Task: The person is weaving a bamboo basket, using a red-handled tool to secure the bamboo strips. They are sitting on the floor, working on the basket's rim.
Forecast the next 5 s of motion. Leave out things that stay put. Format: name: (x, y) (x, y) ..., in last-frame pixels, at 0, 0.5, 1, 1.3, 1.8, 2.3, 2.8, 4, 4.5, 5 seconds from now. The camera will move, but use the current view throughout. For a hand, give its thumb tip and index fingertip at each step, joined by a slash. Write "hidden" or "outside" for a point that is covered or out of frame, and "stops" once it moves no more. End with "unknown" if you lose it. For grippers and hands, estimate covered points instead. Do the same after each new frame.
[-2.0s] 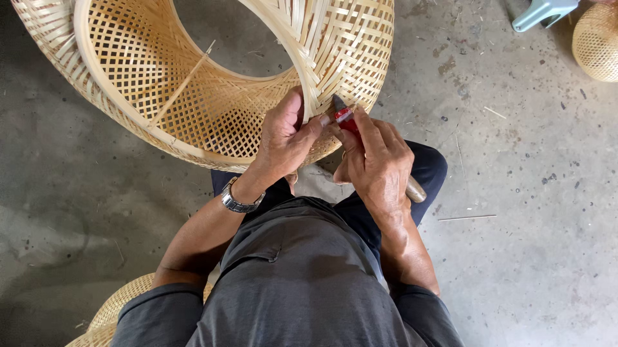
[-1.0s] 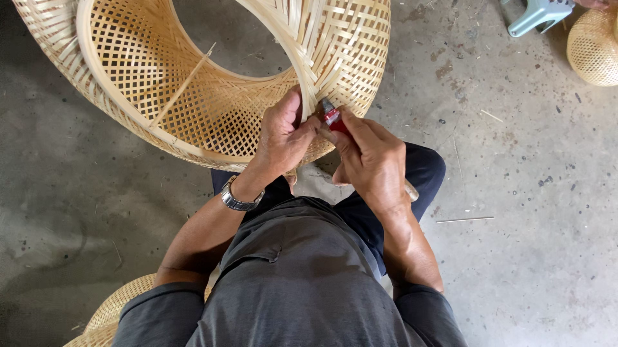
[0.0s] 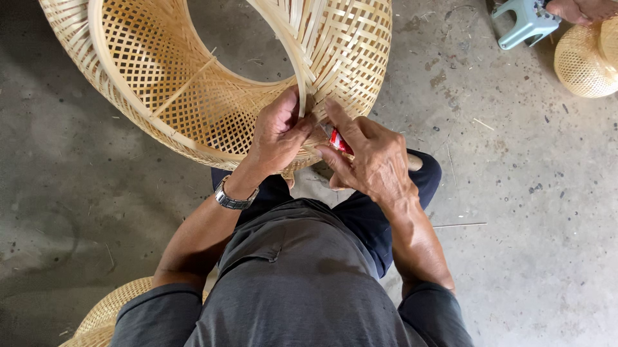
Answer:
large ring-shaped woven bamboo basket: (217, 82) (223, 84) (230, 86) (231, 87) (233, 85) (237, 86) (239, 88) (232, 86) (221, 92) (213, 96)
knife with red band and wooden handle: (350, 146) (345, 141) (353, 143) (352, 140) (350, 132) (341, 139) (340, 140) (385, 134) (388, 130) (379, 132)
left hand: (313, 117)/(317, 94) (307, 109)/(314, 94) (306, 110)/(308, 109) (307, 113)/(313, 105) (309, 114)/(313, 108) (307, 121)/(315, 111) (308, 122)/(317, 109) (318, 116)/(322, 102) (324, 126)/(336, 87) (326, 126)/(322, 82)
right hand: (319, 150)/(334, 101) (323, 146)/(328, 101) (330, 147)/(345, 107) (337, 144)/(328, 106) (334, 133)/(328, 99) (328, 181)/(320, 110) (327, 179)/(322, 116) (353, 135)/(390, 76) (363, 127)/(384, 83) (363, 118)/(382, 88)

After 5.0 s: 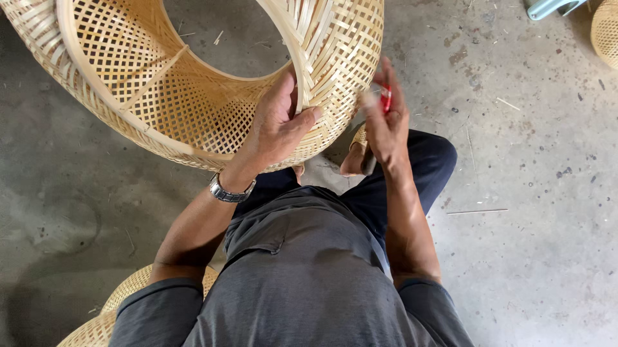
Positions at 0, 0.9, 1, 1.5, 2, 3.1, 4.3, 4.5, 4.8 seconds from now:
large ring-shaped woven bamboo basket: (198, 77) (192, 75) (191, 76) (192, 75) (191, 75) (186, 71) (198, 69) stops
knife with red band and wooden handle: (382, 111) (352, 116) (351, 117) (348, 117) (345, 118) (339, 115) (350, 113) stops
left hand: (322, 106)/(316, 57) (320, 108)/(314, 64) (321, 106)/(317, 69) (319, 108)/(317, 68) (317, 105)/(318, 70) (312, 97)/(311, 49) (319, 95)/(319, 77) (321, 97)/(319, 86) (319, 98)/(318, 81)
right hand: (365, 96)/(385, 61) (340, 121)/(354, 92) (339, 121)/(355, 92) (335, 126)/(350, 90) (329, 127)/(343, 88) (324, 124)/(334, 87) (338, 118)/(350, 89) (339, 113)/(352, 83) (334, 116)/(347, 87)

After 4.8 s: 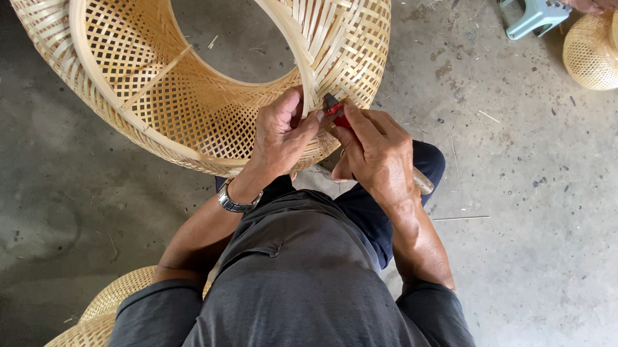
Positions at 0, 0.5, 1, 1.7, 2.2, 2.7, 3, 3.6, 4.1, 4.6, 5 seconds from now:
large ring-shaped woven bamboo basket: (205, 80) (200, 80) (202, 80) (201, 78) (198, 77) (209, 80) (221, 84) (219, 85) (220, 83) (232, 84) (221, 85)
knife with red band and wooden handle: (349, 124) (346, 123) (345, 122) (342, 123) (344, 123) (372, 122) (364, 109) (359, 109) (419, 93) (385, 109) (381, 120)
left hand: (321, 111)/(320, 95) (318, 112)/(321, 88) (319, 112)/(322, 95) (314, 106)/(318, 83) (318, 107)/(318, 82) (319, 110)/(321, 98) (322, 113)/(325, 99) (322, 115)/(325, 100) (320, 113)/(318, 81) (286, 70)/(303, 73) (304, 98)/(315, 75)
right hand: (336, 129)/(348, 101) (338, 131)/(340, 110) (329, 135)/(344, 98) (330, 136)/(342, 102) (333, 129)/(346, 100) (336, 124)/(342, 93) (334, 120)/(331, 90) (335, 113)/(327, 92) (396, 74)/(420, 45) (355, 100)/(385, 55) (358, 114)/(378, 72)

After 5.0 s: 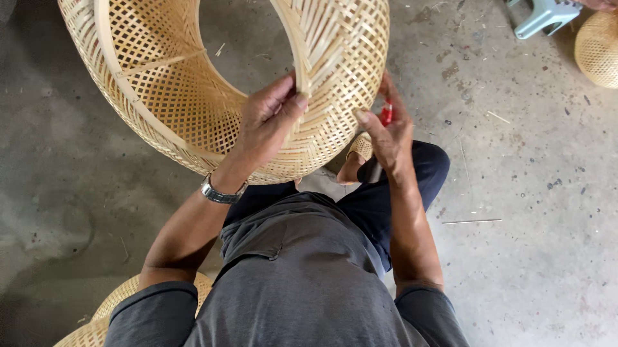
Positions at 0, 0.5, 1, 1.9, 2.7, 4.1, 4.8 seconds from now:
knife with red band and wooden handle: (383, 121) (351, 148) (344, 148) (347, 148) (396, 117) (348, 146) (341, 145)
left hand: (305, 98)/(316, 75) (310, 113)/(322, 90) (306, 116)/(318, 90) (308, 116)/(319, 92) (288, 108)/(313, 112) (308, 62)/(313, 50) (311, 67)/(317, 51)
right hand: (359, 114)/(381, 73) (338, 169)/(326, 116) (338, 164)/(322, 120) (325, 151)/(324, 115) (380, 121)/(398, 68) (339, 159)/(326, 110) (331, 143)/(321, 108)

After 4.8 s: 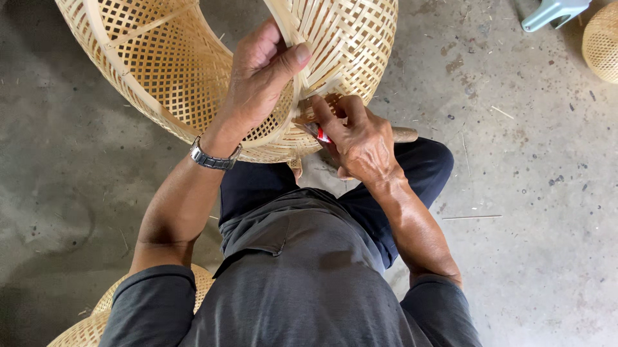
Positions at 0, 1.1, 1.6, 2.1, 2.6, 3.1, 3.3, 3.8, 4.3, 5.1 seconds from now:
large ring-shaped woven bamboo basket: (223, 69) (232, 58) (232, 54) (230, 54) (231, 55) (232, 55) (229, 56) (227, 63) (225, 69) (222, 64)
knife with red band and wooden handle: (336, 135) (357, 124) (348, 119) (352, 122) (355, 122) (356, 122) (378, 117) (400, 95) (396, 90) (345, 136)
left hand: (305, 53)/(312, 38) (307, 70)/(303, 53) (306, 70)/(303, 50) (303, 75)/(301, 48) (304, 76)/(303, 50) (309, 71)/(306, 51) (301, 64)/(303, 44) (308, 82)/(303, 34) (305, 77)/(302, 56) (302, 84)/(292, 38)
right hand: (327, 134)/(316, 98) (340, 106)/(346, 78) (334, 116)/(342, 80) (340, 103)/(345, 80) (341, 99)/(345, 85) (343, 99)/(345, 85) (352, 90)/(354, 85) (381, 67)/(397, 41) (381, 66)/(374, 56) (324, 125)/(330, 89)

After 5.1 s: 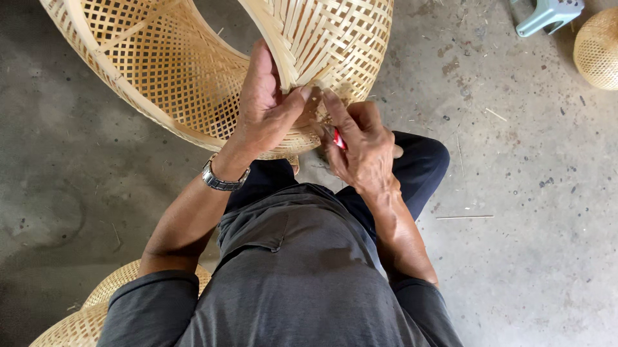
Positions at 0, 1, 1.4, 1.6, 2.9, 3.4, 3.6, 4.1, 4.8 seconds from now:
knife with red band and wooden handle: (345, 141) (345, 131) (348, 129) (348, 129) (332, 136) (344, 127) (354, 106) (409, 155) (350, 119)
left hand: (302, 87)/(294, 40) (298, 90)/(292, 36) (302, 92)/(291, 33) (300, 91)/(291, 33) (280, 85)/(287, 26) (299, 81)/(294, 39) (301, 82)/(298, 46) (305, 87)/(300, 51) (302, 92)/(296, 52)
right hand: (324, 128)/(331, 93) (333, 136)/(327, 85) (335, 122)/(330, 83) (338, 123)/(329, 83) (320, 127)/(306, 89) (326, 124)/(334, 79) (355, 110)/(361, 79) (334, 117)/(321, 80) (333, 117)/(342, 82)

